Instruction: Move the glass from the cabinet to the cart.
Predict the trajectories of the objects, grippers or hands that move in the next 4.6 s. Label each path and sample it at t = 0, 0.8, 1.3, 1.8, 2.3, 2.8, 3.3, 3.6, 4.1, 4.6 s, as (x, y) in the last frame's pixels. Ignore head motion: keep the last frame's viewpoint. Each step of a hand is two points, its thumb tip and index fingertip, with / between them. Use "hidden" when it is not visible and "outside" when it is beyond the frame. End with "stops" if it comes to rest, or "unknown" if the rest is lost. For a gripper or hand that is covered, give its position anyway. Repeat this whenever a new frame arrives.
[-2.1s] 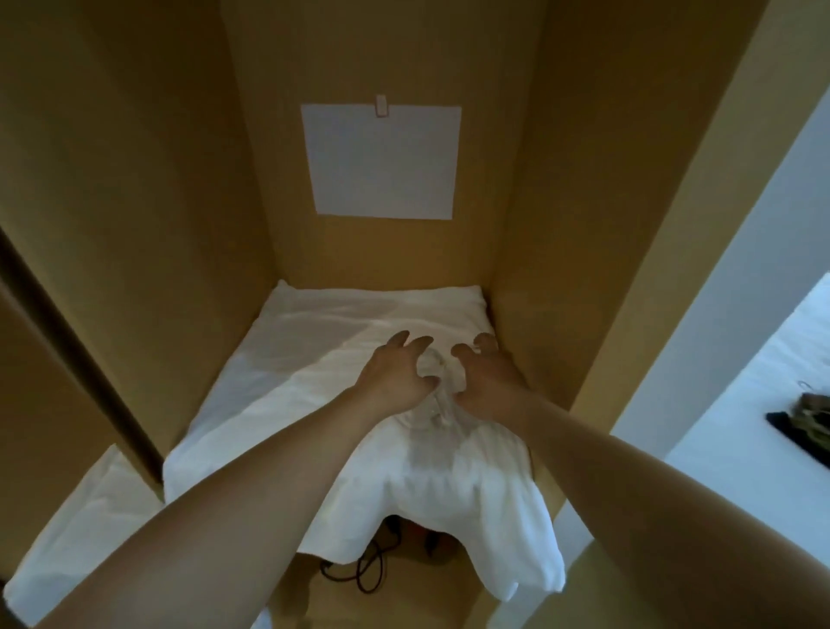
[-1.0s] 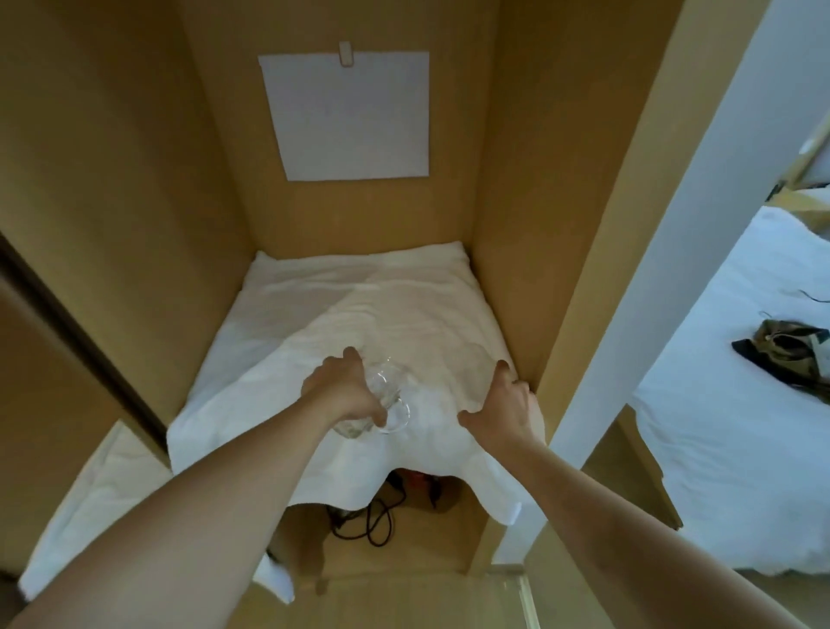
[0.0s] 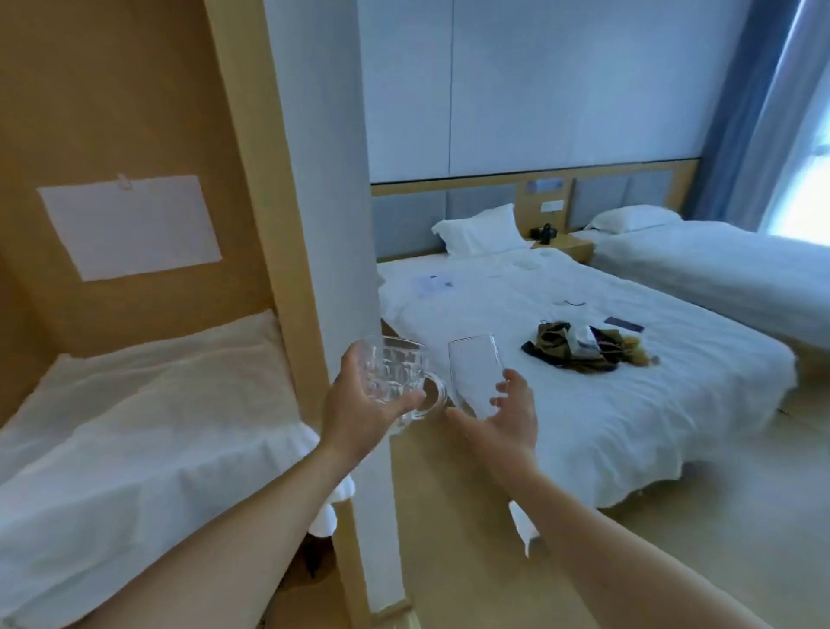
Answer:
dimpled glass mug: (397, 379) (693, 383) (822, 437) outside outside outside outside outside outside outside
tall clear glass tumbler: (477, 376) (815, 441) outside outside outside outside outside outside outside outside
left hand: (426, 393)/(374, 336) (729, 401)/(687, 342) outside outside outside outside outside outside outside outside
right hand: (448, 408)/(499, 368) (750, 431)/outside outside outside outside outside outside outside outside outside

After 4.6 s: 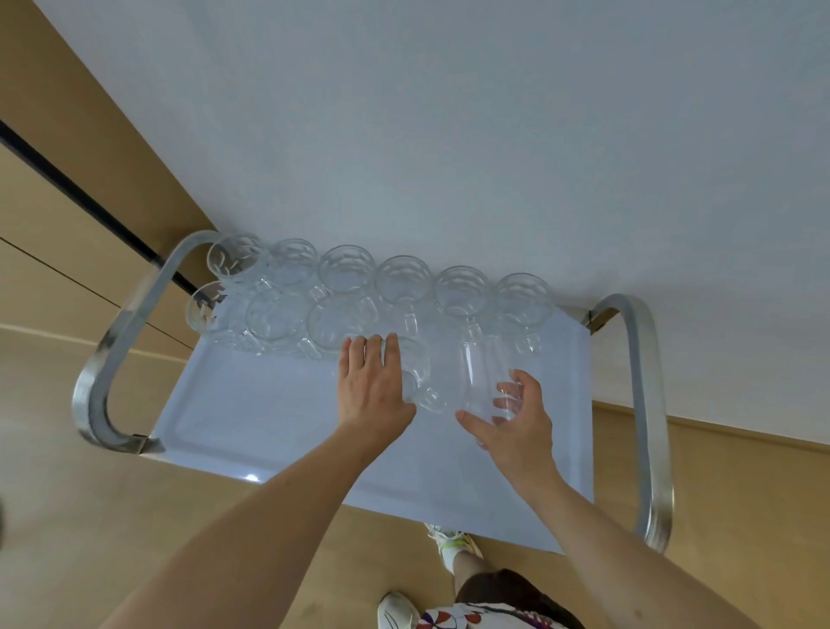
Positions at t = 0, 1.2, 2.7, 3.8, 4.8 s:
dimpled glass mug: (407, 370) (406, 341) (414, 329) stops
tall clear glass tumbler: (485, 380) (459, 341) (272, 527) (349, 527) (315, 425)
left hand: (409, 397)/(389, 330) (414, 368)/(384, 302) (280, 522)/(276, 475) (336, 493)/(328, 462) (301, 431)/(293, 412)
right hand: (456, 411)/(506, 371) (433, 376)/(481, 340) (285, 537)/(353, 497) (344, 514)/(384, 486) (311, 428)/(337, 396)

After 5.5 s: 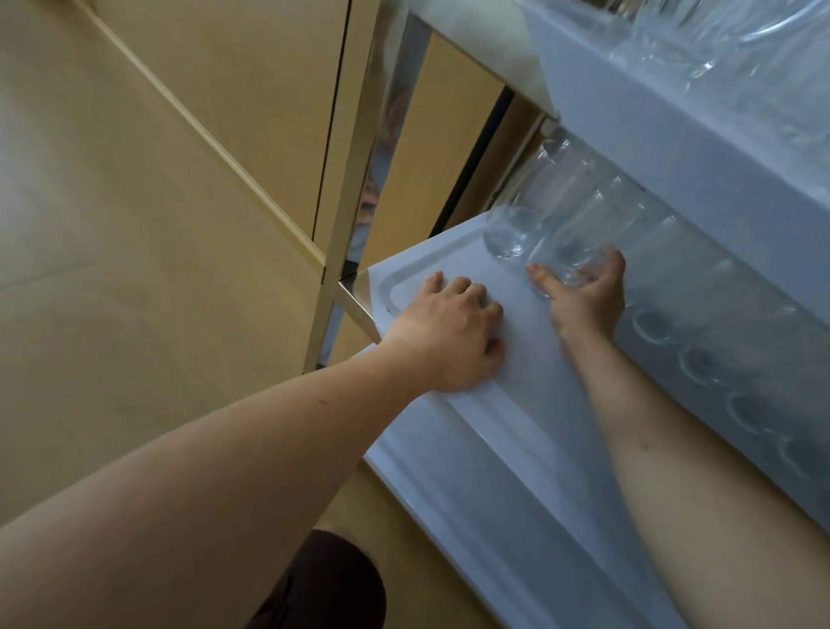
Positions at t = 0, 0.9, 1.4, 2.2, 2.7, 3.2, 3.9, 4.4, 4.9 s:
left hand: (500, 335)/(482, 317) (503, 333)/(498, 314) (502, 432)/(493, 375) unknown
right hand: (527, 264)/(594, 249) (523, 352)/(569, 333) (555, 506)/(614, 469) unknown

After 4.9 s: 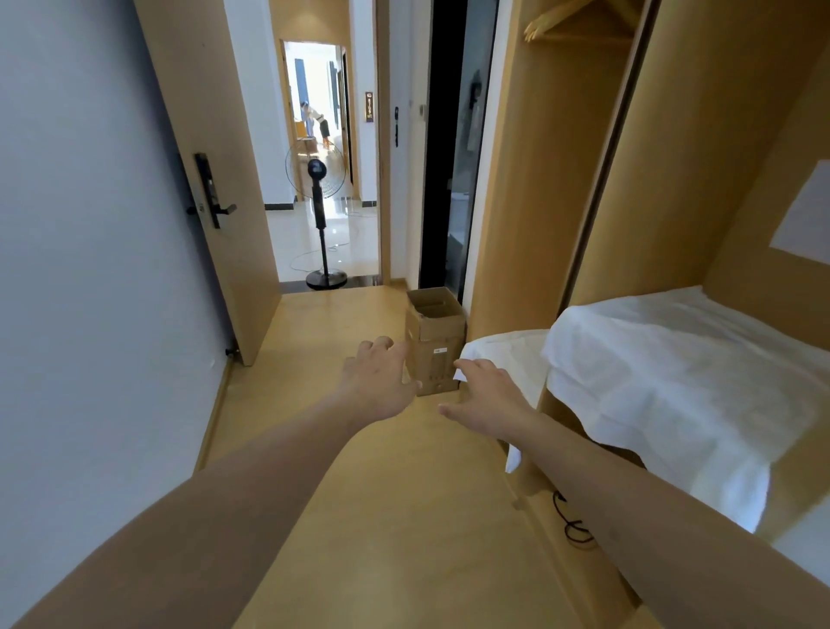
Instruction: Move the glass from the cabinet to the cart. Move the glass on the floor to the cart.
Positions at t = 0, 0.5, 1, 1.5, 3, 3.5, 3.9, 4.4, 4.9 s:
left hand: (419, 377)/(405, 345) (387, 367)/(376, 342) (380, 297)/(368, 280) (365, 275)/(354, 263) (345, 307)/(336, 311) (352, 345)/(345, 352) (354, 387)/(350, 394) (361, 397)/(362, 399) (351, 384)/(353, 388)
right hand: (435, 404)/(456, 358) (403, 385)/(420, 352) (397, 307)/(409, 286) (378, 288)/(388, 271) (365, 310)/(375, 315) (362, 346)/(372, 353) (360, 387)/(368, 395) (360, 395)/(360, 399) (363, 389)/(363, 390)

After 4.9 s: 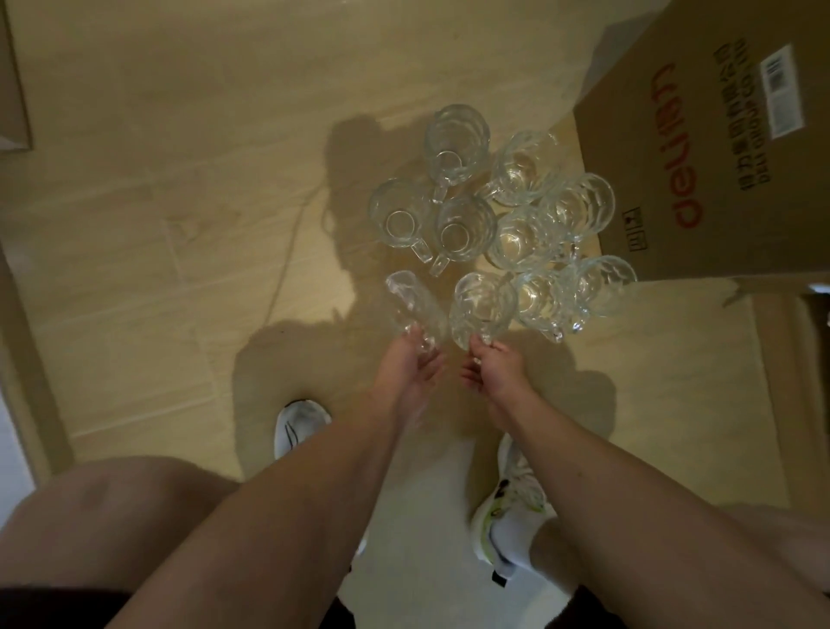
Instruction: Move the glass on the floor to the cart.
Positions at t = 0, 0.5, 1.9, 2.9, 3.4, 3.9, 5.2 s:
dimpled glass mug: (414, 311) (390, 238) hidden hidden hidden hidden hidden
dimpled glass mug: (482, 309) (791, 251) hidden hidden hidden hidden hidden
left hand: (424, 327)/(433, 334) (448, 323)/(483, 444) unknown
right hand: (469, 335)/(470, 349) (804, 344)/(801, 443) unknown

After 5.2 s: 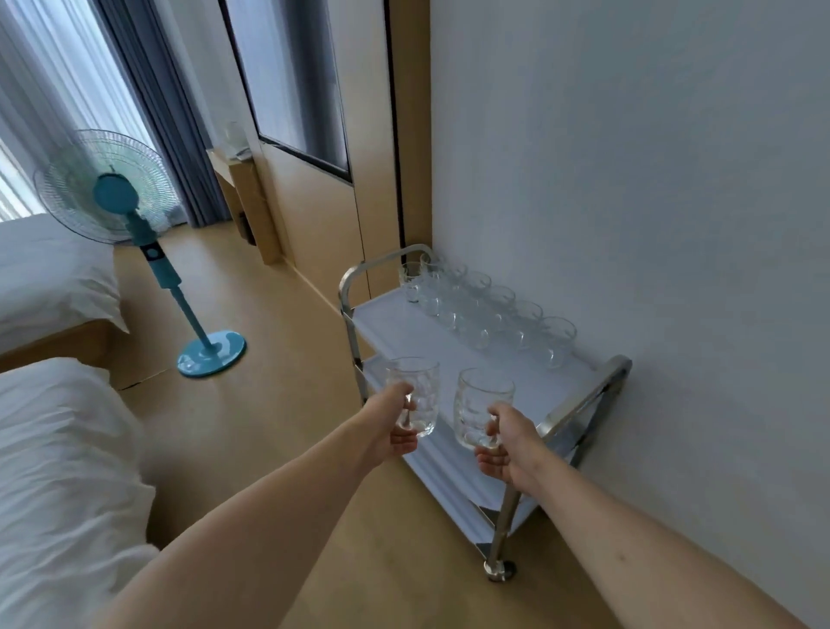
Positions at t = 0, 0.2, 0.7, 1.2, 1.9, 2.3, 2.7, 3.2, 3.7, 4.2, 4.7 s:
dimpled glass mug: (414, 396) (419, 383) (454, 359) (492, 334) (506, 336) (506, 331) (507, 335) (506, 332) (491, 308) hidden hidden
dimpled glass mug: (484, 409) (485, 401) (510, 381) (532, 355) (542, 354) (536, 354) (540, 360) (538, 355) (521, 326) hidden hidden
left hand: (412, 391)/(415, 412) (421, 380)/(421, 399) (458, 360)/(456, 374) (492, 351)/(493, 354) (504, 359)/(510, 367) (504, 353)/(511, 359) (505, 358)/(511, 363) (505, 355)/(500, 358) (510, 313)/(518, 303) (554, 393)/(594, 377) outside
right hand: (491, 410)/(485, 432) (488, 405)/(483, 422) (512, 384)/(503, 401) (529, 369)/(523, 380) (537, 377)/(532, 382) (532, 376)/(527, 380) (536, 379)/(532, 379) (536, 371)/(536, 378) (540, 337)/(566, 337) (553, 439)/(619, 453) outside

